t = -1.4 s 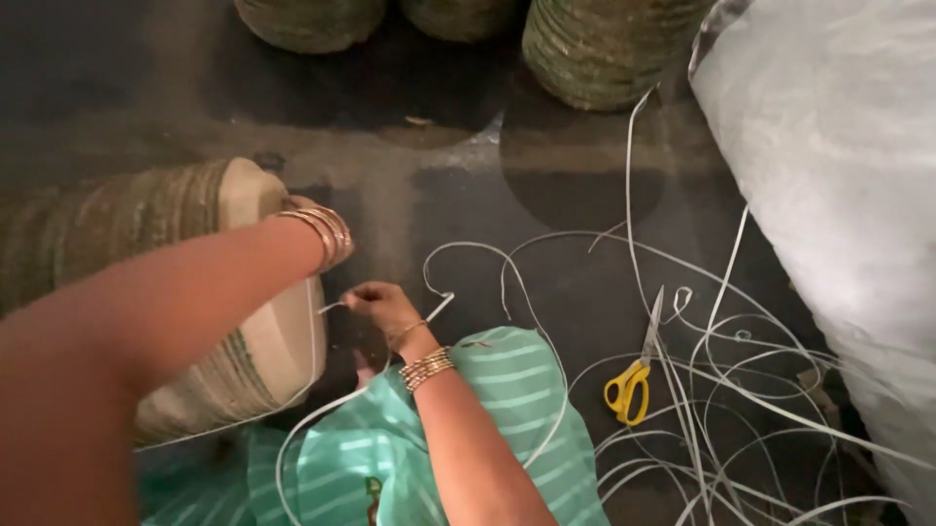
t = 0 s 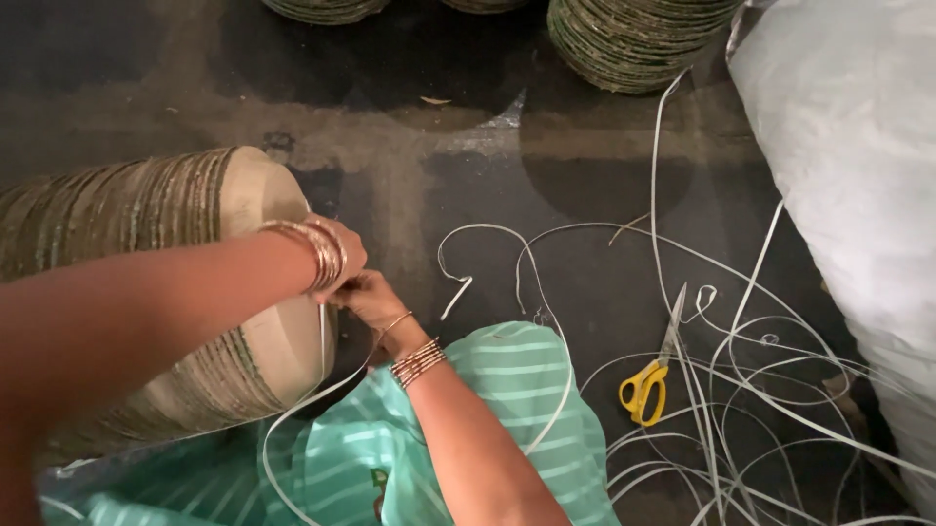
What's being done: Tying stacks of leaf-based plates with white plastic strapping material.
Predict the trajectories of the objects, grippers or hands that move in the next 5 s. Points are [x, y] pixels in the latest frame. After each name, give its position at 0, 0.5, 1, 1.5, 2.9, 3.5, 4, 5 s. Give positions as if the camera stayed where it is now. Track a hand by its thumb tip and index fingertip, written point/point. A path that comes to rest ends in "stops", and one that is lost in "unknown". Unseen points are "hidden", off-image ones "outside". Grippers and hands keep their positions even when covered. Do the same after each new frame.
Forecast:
white plastic tying strap: [325, 387] [325, 303] [349, 309] [639, 436] [342, 357] [335, 353] [333, 359] [323, 314]
left hand: [315, 292]/[326, 275] [302, 185]/[303, 168] [397, 183]/[406, 137] [720, 327]/[751, 282] [302, 288]/[311, 273] [306, 321]/[315, 298] [329, 340]/[330, 317] unknown
right hand: [324, 292]/[321, 284] [395, 337]/[395, 287] outside/[902, 479] [727, 333]/[808, 244] [322, 309]/[326, 313] [330, 319]/[325, 315] [332, 314]/[327, 309] [337, 365]/[337, 348]

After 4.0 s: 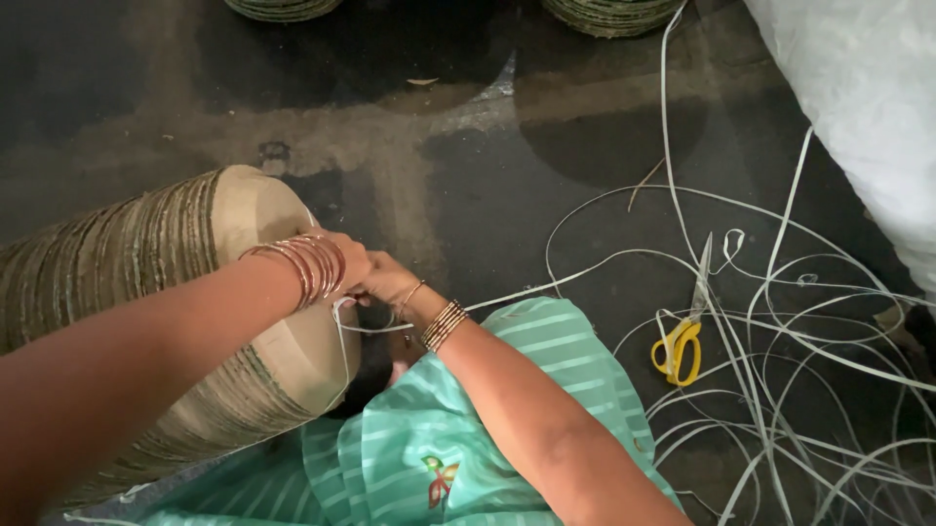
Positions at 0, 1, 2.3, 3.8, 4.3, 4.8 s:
white plastic tying strap: [351, 324] [333, 283] [327, 308] [327, 316] [316, 294] [304, 242]
right hand: [344, 283]/[338, 279] [355, 330]/[353, 314] [335, 327]/[334, 321] [334, 301]/[330, 284] [327, 295]/[327, 291] [355, 290]/[344, 282]

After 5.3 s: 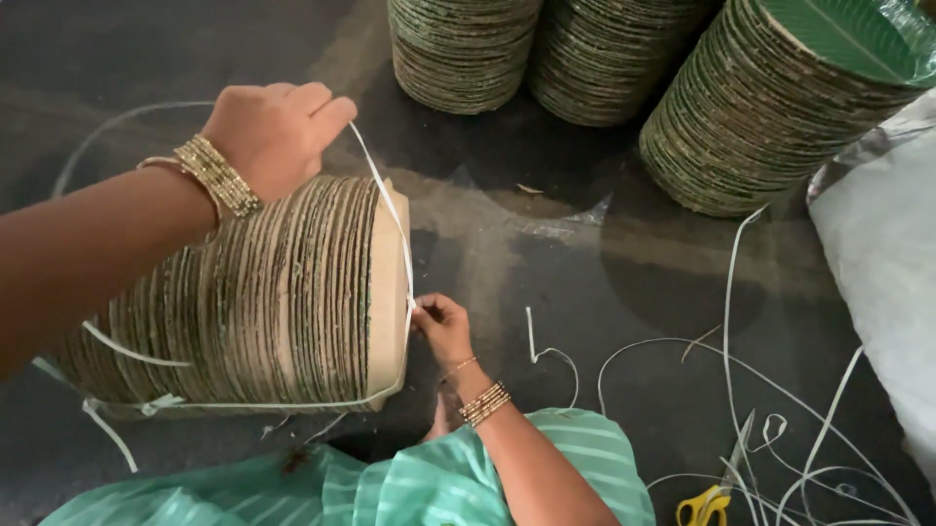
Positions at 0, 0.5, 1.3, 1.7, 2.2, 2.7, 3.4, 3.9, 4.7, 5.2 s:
white plastic tying strap: [402, 248] [427, 238] [394, 189] [389, 199] [379, 198] [380, 201] [386, 200] [339, 255] [316, 220] [345, 211]
left hand: [316, 134]/[339, 119] [382, 154]/[415, 109] [393, 293]/[415, 284] [386, 285]/[389, 277] [391, 322]/[390, 313] [398, 318]/[394, 313] [399, 315]/[391, 307] [234, 231]/[225, 225] [127, 300]/[107, 267] [185, 322]/[184, 298]
right hand: [414, 310]/[413, 309] [407, 301]/[406, 302] [391, 315]/[391, 313] [385, 339]/[386, 327] [394, 335]/[383, 317] [395, 329]/[385, 319] [393, 335]/[387, 327] [406, 336]/[409, 334] [490, 349]/[484, 330] [483, 309]/[465, 306]

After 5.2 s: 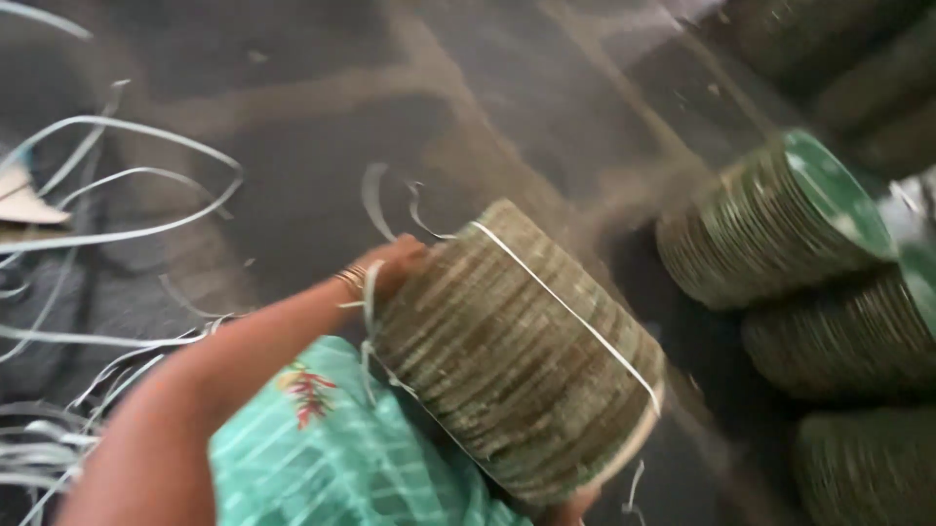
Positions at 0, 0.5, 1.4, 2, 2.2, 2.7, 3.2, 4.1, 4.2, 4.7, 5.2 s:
stack of green leaf plates: [515, 354] [515, 354] [515, 354] [515, 354] [515, 354] [515, 354] [515, 354] [526, 333] [562, 329] [716, 306] [720, 332]
white plastic tying strap: [563, 304] [511, 254] [593, 321] [591, 324] [594, 329] [571, 353] [521, 254] [572, 254] [605, 253] [678, 250] [740, 320]
left hand: [415, 279]/[431, 265] [606, 391]/[650, 388] [565, 395]/[568, 392] [579, 403]/[572, 403] [571, 413]/[564, 410] [582, 332]/[582, 326] [428, 153]/[460, 154] [392, 348]/[423, 330] [429, 362]/[470, 318] [694, 366]/[689, 299] [710, 402]/[701, 357]
right hand: [567, 453]/[550, 433] [515, 418]/[515, 411] [512, 388]/[515, 388] [511, 395]/[530, 381] [532, 394]/[546, 384] [529, 412]/[534, 413] [527, 431]/[531, 419] [513, 468]/[529, 439] [547, 457]/[563, 432] [558, 413]/[552, 403] [537, 431]/[529, 428]

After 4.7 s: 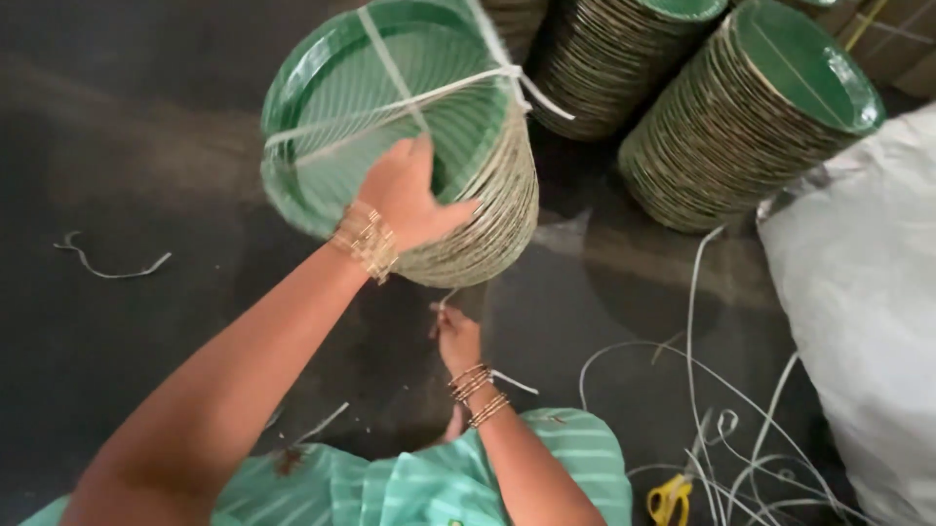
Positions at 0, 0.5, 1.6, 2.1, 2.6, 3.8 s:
stack of green leaf plates: [407, 146] [463, 153] [407, 252] stops
white plastic tying strap: [402, 88] [500, 117] [369, 299] [373, 292] [364, 291] [403, 208]
left hand: [470, 207]/[423, 141] [523, 218]/[492, 181] [361, 389]/[370, 357] [387, 391]/[386, 376] [373, 380]/[379, 374] [352, 367]/[350, 348]
right hand: [442, 313]/[434, 308] [419, 354]/[409, 359] [419, 419]/[424, 434] [352, 357]/[373, 347] [353, 356]/[371, 338] [426, 220]/[429, 235]

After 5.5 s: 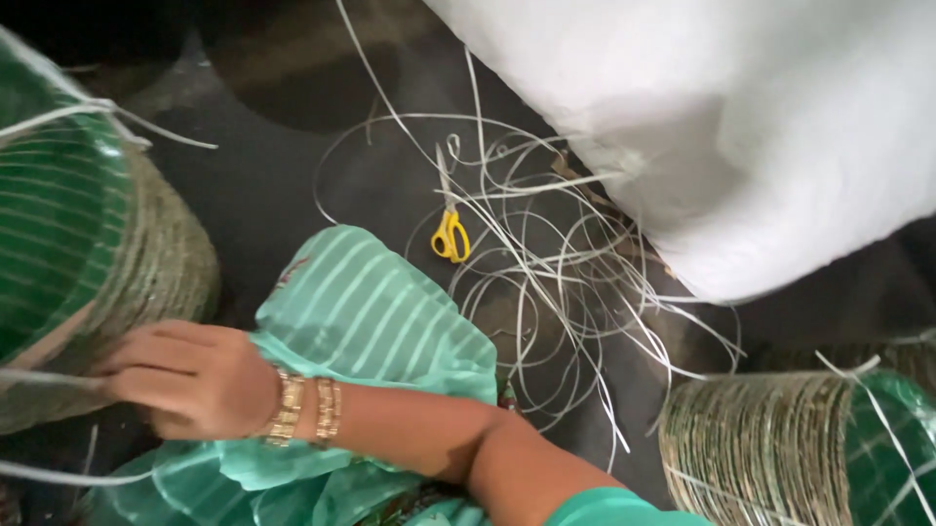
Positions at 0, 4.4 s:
left hand: [24, 300]/[26, 299] outside

